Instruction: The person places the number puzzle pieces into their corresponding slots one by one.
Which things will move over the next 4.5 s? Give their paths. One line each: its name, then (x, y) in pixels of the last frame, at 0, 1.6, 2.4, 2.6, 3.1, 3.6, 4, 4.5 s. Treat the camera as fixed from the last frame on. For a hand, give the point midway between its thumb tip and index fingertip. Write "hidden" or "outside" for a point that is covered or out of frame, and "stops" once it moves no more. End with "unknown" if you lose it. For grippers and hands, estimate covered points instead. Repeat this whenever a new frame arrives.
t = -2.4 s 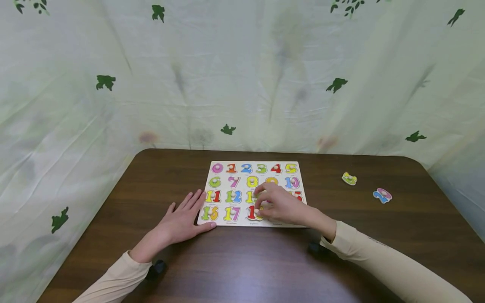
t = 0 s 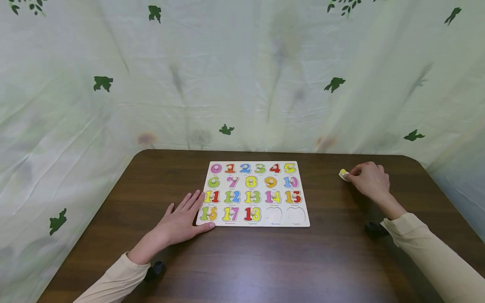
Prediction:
yellow and green number 19 puzzle piece: (346, 175) (310, 187) (276, 214) stops
right hand: (339, 176) (303, 187) (269, 214) (267, 215) (284, 209) (328, 200) (366, 197) (376, 196)

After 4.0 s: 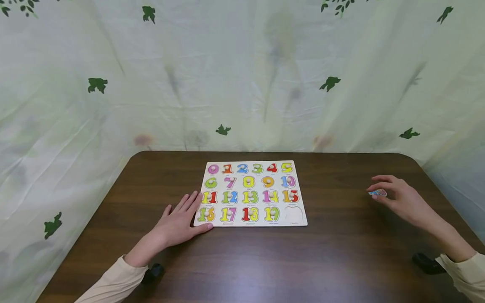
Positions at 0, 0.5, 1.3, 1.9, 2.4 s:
blue and pink number 20 puzzle piece: (378, 193) (377, 193) (355, 197) (317, 205) hidden
right hand: (362, 195) (372, 193) (350, 197) (312, 207) unknown

